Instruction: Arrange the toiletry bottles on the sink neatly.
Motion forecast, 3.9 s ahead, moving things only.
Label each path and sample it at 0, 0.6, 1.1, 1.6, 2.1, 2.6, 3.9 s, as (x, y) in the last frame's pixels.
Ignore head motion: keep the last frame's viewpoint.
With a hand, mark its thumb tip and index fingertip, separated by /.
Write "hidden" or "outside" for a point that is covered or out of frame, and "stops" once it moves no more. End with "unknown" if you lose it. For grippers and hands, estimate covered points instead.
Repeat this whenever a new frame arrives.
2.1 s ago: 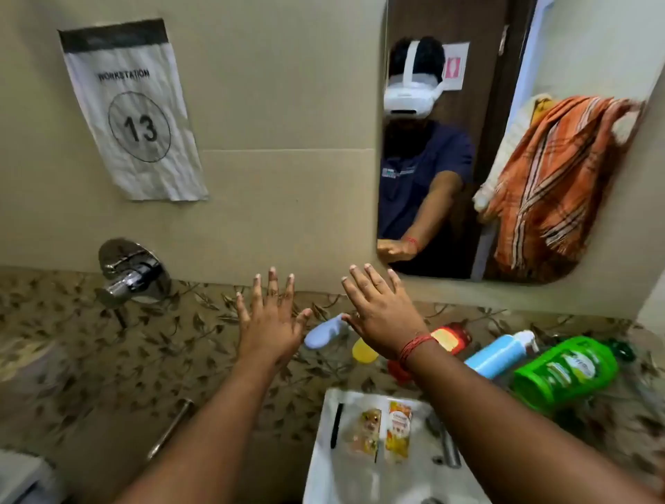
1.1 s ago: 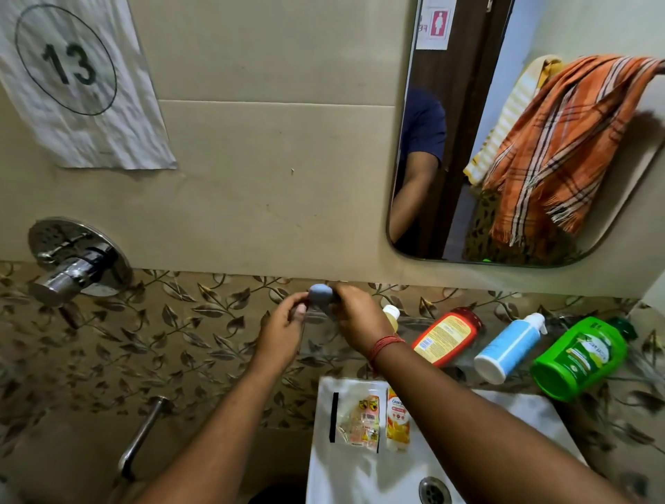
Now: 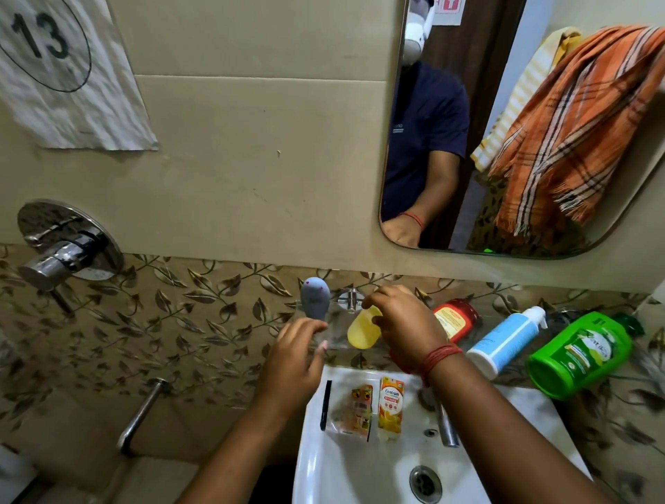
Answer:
small yellow squeeze bottle: (365, 327) (372, 328) (382, 299) (378, 301) stops
red shampoo bottle: (447, 323) (447, 323) (447, 323) (447, 323) (447, 323) (429, 333) (446, 291)
left hand: (323, 341)/(327, 325) (365, 334)/(372, 315) (369, 312)/(369, 284) (365, 318)/(361, 281) (367, 323)/(357, 287) (402, 344)/(400, 339) (431, 314)/(443, 294)
right hand: (378, 315)/(362, 299) (377, 327)/(360, 305) (378, 302)/(378, 279) (378, 314)/(377, 287) (384, 313)/(385, 281) (417, 363)/(430, 358) (450, 318)/(452, 286)

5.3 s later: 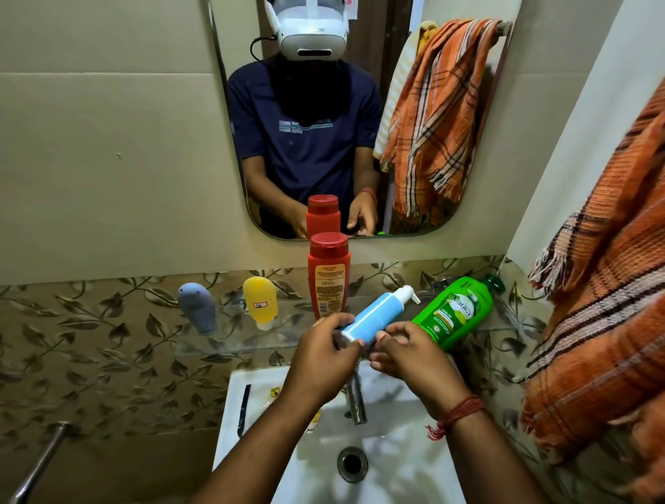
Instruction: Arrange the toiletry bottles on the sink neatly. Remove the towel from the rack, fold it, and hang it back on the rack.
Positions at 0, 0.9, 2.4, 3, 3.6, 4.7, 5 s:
light blue and white pump bottle: (375, 318) (397, 270) (401, 281) stops
green pump bottle: (455, 311) (455, 311) (459, 313) (479, 259) (472, 258) (480, 246) (480, 246)
left hand: (359, 339)/(356, 317) (398, 302)/(380, 249) (442, 344)/(437, 326) (480, 317)/(474, 266) (466, 317)/(447, 262) (495, 290)/(484, 254) outside
right hand: (378, 335)/(382, 333) (396, 292)/(401, 263) (460, 326)/(458, 324) (475, 294)/(481, 284) (470, 287)/(471, 281) (518, 303)/(542, 259) outside

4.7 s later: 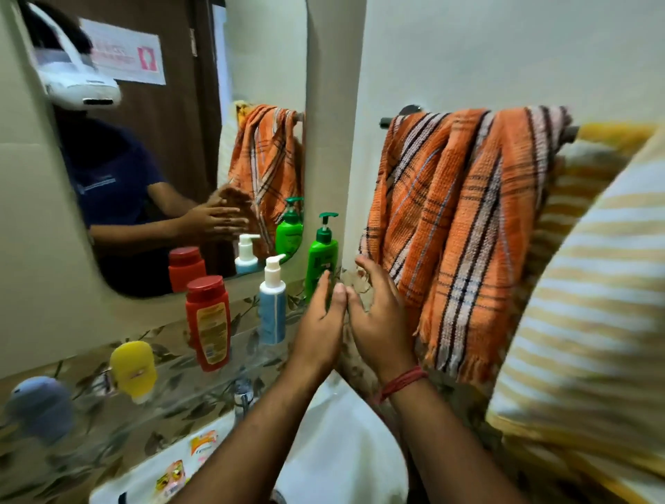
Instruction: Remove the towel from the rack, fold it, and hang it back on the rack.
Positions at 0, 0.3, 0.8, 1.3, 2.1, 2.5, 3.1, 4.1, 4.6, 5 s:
orange plaid towel: (462, 234) (462, 234) (539, 199) (620, 195) outside outside hidden outside outside outside
left hand: (338, 282)/(326, 264) (398, 216)/(391, 200) (447, 177)/(459, 184) (483, 190)/(472, 184) (495, 277)/(434, 254) unknown
right hand: (351, 286)/(356, 257) (445, 221)/(459, 190) (467, 189)/(483, 174) (450, 259)/(447, 224) (489, 244)/(498, 218) unknown

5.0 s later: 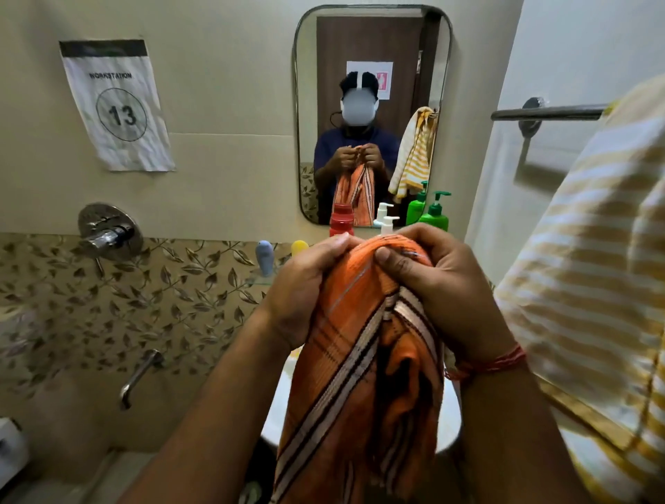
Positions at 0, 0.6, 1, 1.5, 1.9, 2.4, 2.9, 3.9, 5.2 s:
orange plaid towel: (359, 369) (330, 351) (352, 337) (361, 314) (349, 311) (342, 305) (354, 292) (351, 293) (308, 305)
left hand: (344, 238)/(374, 252) (329, 248)/(337, 239) (337, 247)/(355, 256) (335, 232)/(349, 259) (344, 209)/(347, 227) (343, 258)/(350, 264) (327, 234)/(325, 235) (299, 244)/(295, 255) (316, 194)/(312, 205)
right hand: (376, 249)/(379, 244) (348, 240)/(329, 269) (350, 228)/(348, 242) (374, 199)/(370, 210) (337, 231)/(331, 236) (388, 199)/(388, 208) (412, 191)/(403, 197) (418, 182)/(416, 188) (349, 245)/(350, 241)

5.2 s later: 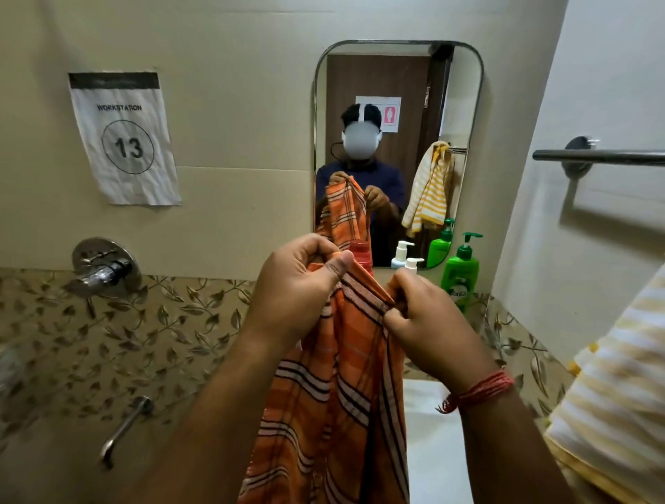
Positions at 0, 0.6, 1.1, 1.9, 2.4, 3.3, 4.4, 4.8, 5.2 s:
orange plaid towel: (338, 390) (355, 402) (345, 395) (342, 397) (354, 377) (361, 408) (323, 391) (333, 381) (341, 410)
left hand: (349, 250)/(345, 263) (378, 307)/(387, 279) (340, 273)/(332, 235) (372, 292)/(379, 275) (308, 238)/(317, 244) (376, 284)/(379, 288) (340, 256)/(342, 266) (273, 232)/(280, 248) (368, 315)/(371, 295)
right hand: (384, 306)/(387, 303) (357, 300)/(362, 287) (369, 294)/(370, 287) (364, 284)/(368, 291) (394, 304)/(377, 292) (373, 303)/(389, 296) (362, 284)/(353, 281) (384, 308)/(387, 308) (365, 309)/(363, 297)

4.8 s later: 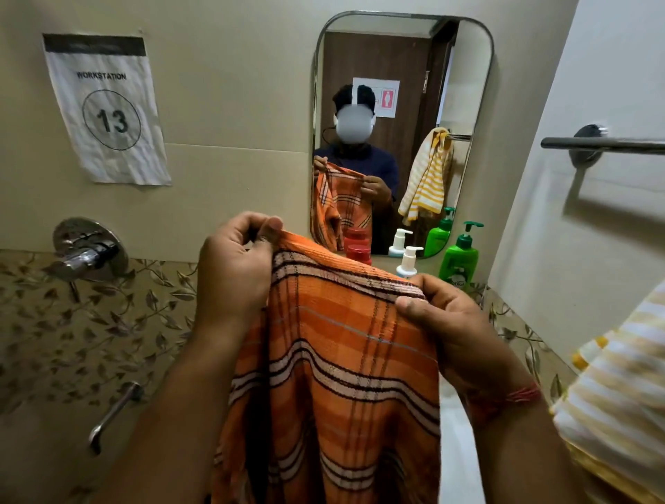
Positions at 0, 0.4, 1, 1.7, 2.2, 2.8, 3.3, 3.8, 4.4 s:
orange plaid towel: (338, 374) (346, 403) (364, 382) (355, 403) (347, 368) (348, 370) (357, 376) (349, 389) (341, 406)
left hand: (275, 216)/(283, 232) (375, 306)/(378, 285) (319, 251)/(323, 261) (369, 292)/(367, 289) (319, 237)/(317, 241) (347, 258)/(348, 265) (369, 267)/(370, 267) (342, 220)/(366, 234) (372, 282)/(372, 274)
right hand: (393, 298)/(395, 299) (372, 299)/(371, 286) (401, 301)/(415, 296) (372, 295)/(384, 304) (387, 295)/(389, 299) (402, 281)/(403, 287) (399, 293)/(373, 266) (368, 290)/(387, 259) (372, 306)/(377, 301)

